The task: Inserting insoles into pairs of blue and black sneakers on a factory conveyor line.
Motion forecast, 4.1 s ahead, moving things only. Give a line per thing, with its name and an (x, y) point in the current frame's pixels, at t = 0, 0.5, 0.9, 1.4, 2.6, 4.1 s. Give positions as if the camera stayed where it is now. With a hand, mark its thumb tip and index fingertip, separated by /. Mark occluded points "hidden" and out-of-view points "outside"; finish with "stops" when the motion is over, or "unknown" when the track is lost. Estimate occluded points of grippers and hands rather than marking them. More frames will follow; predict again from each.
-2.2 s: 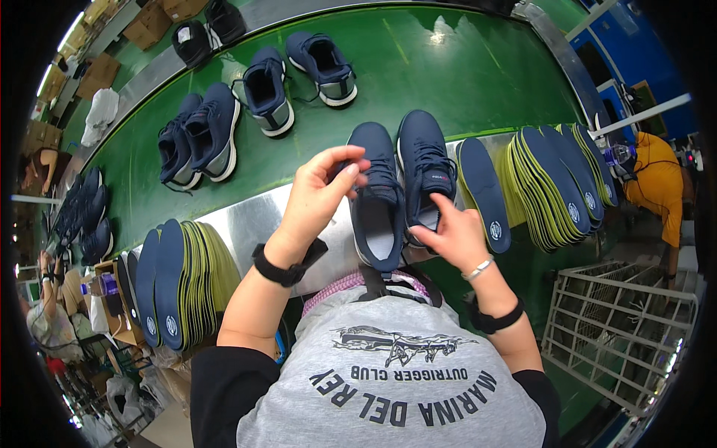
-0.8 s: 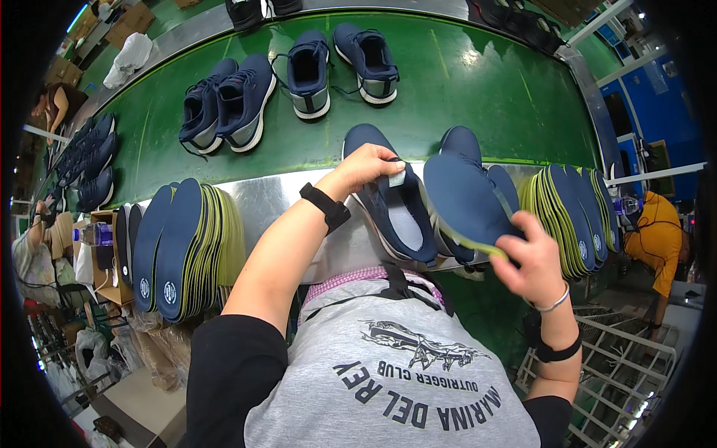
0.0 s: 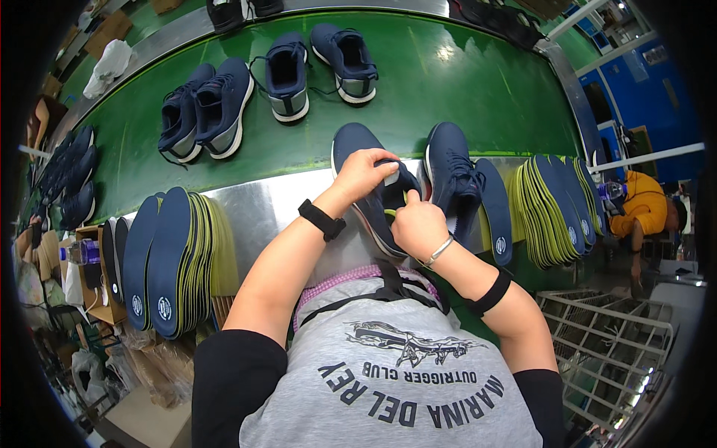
navy sneaker (left foot): (372, 190) (375, 192) (369, 191) (368, 191) (323, 190) (315, 182)
navy insole with yellow-green underside: (395, 202) (401, 214) (393, 195) (393, 195) (324, 226) hidden
navy insole with yellow-green underside: (494, 211) (494, 211) (494, 211) (494, 211) (490, 197) (502, 259)
left hand: (394, 168)/(395, 162) (394, 170)/(391, 164) (393, 171)/(392, 164) (390, 172)/(388, 163) (321, 204)/(327, 173) (457, 182)/(455, 176)
right hand: (397, 225)/(408, 225) (419, 248)/(423, 243) (392, 223)/(393, 220) (395, 225)/(397, 224) (481, 218)/(498, 208) (491, 253)/(493, 265)

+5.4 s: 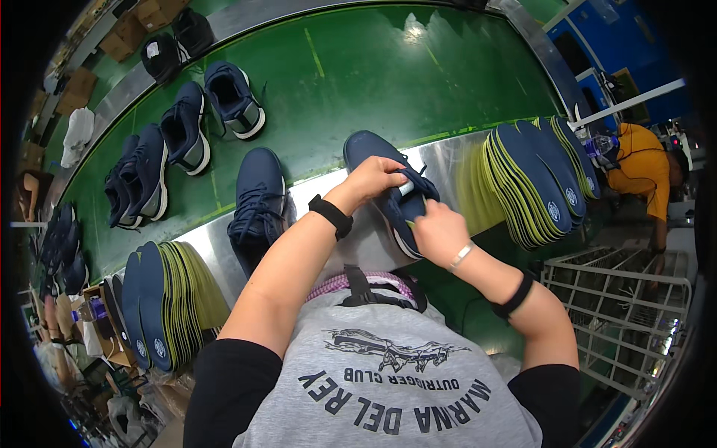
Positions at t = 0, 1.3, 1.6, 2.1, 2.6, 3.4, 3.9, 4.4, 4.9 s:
navy sneaker (left foot): (258, 207) (258, 207) (258, 207) (258, 207) (258, 207) (293, 208) (323, 199) stops
navy insole with yellow-green underside: hidden hidden (261, 254) hidden hidden (309, 243) (321, 241) (332, 239) (329, 240)
navy insole with yellow-green underside: (412, 208) (401, 219) (390, 227) (389, 224) (388, 222) hidden hidden (389, 230) (389, 230)
navy insole with yellow-green underside: (534, 177) (534, 177) (534, 177) (534, 177) (534, 177) (534, 177) (534, 177) (534, 177) (530, 157)
left hand: (409, 180)/(409, 172) (394, 188)/(384, 156) (376, 196)/(373, 160) (373, 179)/(364, 145) (378, 181)/(368, 149) (297, 248)/(270, 217) (369, 284)/(351, 263) (354, 281)/(336, 268) (351, 280)/(331, 270)
right hand: (421, 232)/(425, 231) (404, 252)/(401, 236) (403, 218)/(411, 210) (391, 170)/(389, 172) (390, 170)/(391, 177) (391, 258)/(398, 234) (386, 262)/(388, 243) (446, 213)/(451, 199) (530, 204)/(547, 184)

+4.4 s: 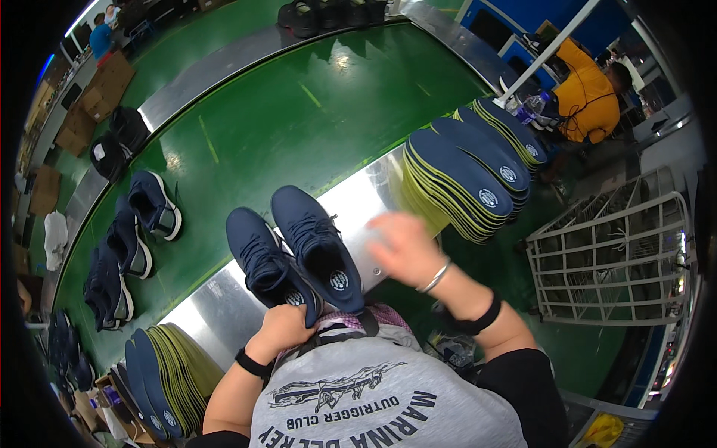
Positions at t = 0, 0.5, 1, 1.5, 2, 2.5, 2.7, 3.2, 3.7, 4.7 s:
navy insole with yellow-green underside: (457, 171) (450, 158) (445, 155) (450, 165) (453, 173) (453, 173) (441, 165) (401, 158) (331, 253) (315, 276)
left hand: (318, 328)/(300, 321) (315, 328)/(296, 324) (316, 324)/(299, 323) (318, 323)/(300, 318) (326, 323)/(310, 318) (323, 332)/(304, 313) (310, 315)/(295, 302) (341, 235)/(335, 216) (310, 237)/(320, 219) (308, 256)/(322, 236)
right hand: (373, 246)/(375, 230) (466, 203)/(476, 178) (470, 209)/(478, 190) (467, 200)/(475, 179) (346, 317)/(342, 295) (349, 289)/(347, 268) (437, 190)/(445, 165) (442, 218)/(456, 188) (375, 243)/(374, 213) (347, 247)/(342, 220)

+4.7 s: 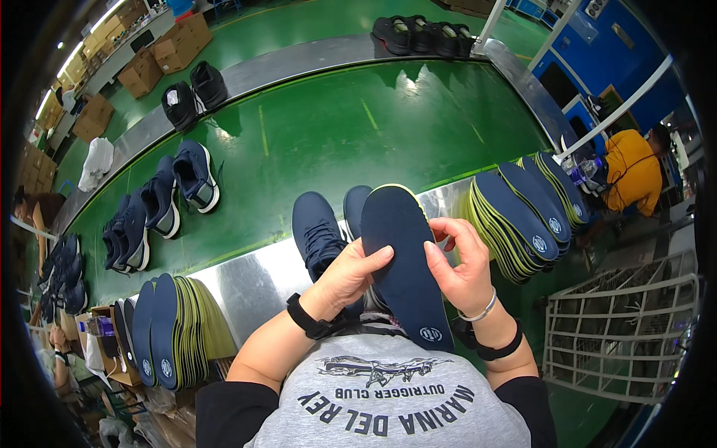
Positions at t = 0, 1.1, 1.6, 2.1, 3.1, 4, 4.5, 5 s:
navy sneaker (left foot): (319, 239) (319, 239) (319, 239) (319, 239) (340, 237) stops
navy sneaker (right foot): (358, 218) (358, 218) (381, 246) (382, 247) (388, 231) (392, 239) (387, 237) (389, 248)
navy insole with yellow-green underside: (403, 263) (532, 196) stops
navy sneaker with grey heel (left foot): (161, 198) (161, 198) (161, 198) (161, 198) (161, 198) (149, 188) (194, 189) (244, 252)
navy sneaker with grey heel (right foot): (196, 176) (196, 176) (196, 176) (196, 176) (196, 176) (179, 186) (225, 194) (290, 263)
left hand: (391, 248)/(403, 235) (331, 225)/(335, 216) (380, 258)/(381, 222) (376, 234)/(365, 212) (357, 274)/(325, 242) (167, 198)/(160, 205) (193, 200)/(192, 210) (259, 285)/(244, 283)
right hand: (431, 247)/(436, 223) (545, 218)/(553, 201) (386, 253)/(387, 230) (381, 226)/(383, 234) (378, 279)/(401, 269) (365, 276)/(382, 282) (358, 267)/(371, 266) (416, 333)/(420, 321)

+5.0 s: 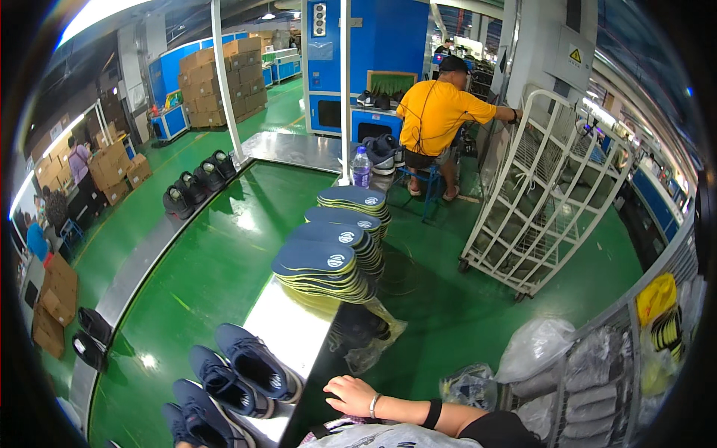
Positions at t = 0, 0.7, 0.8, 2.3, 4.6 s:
navy sneaker with grey heel (left foot): (179, 426) (190, 439) stops
left hand: (206, 442)/(201, 447) outside outside (267, 393)/(274, 391) (539, 443)/(540, 438)
right hand: (328, 400)/(326, 390) (416, 408)/(414, 402) (417, 409)/(414, 402) (385, 416)/(390, 411) unknown

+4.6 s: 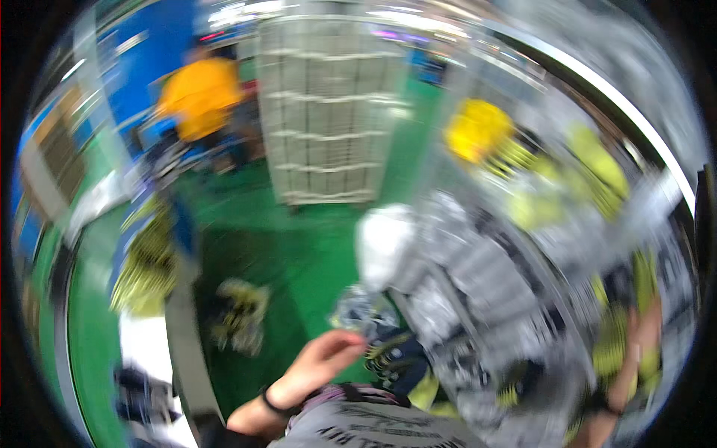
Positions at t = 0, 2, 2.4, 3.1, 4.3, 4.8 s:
navy sneaker (left foot): (146, 409) (146, 409) (146, 409) (146, 409) (144, 428) (144, 426)
left hand: (359, 350)/(363, 343) (146, 424)/(144, 420) outside outside outside unknown
right hand: (637, 308)/(656, 293) (309, 356)/(294, 342) (213, 414)/(199, 405) (168, 414)/(152, 402) (154, 421)/(158, 408) (156, 423)/(160, 410)

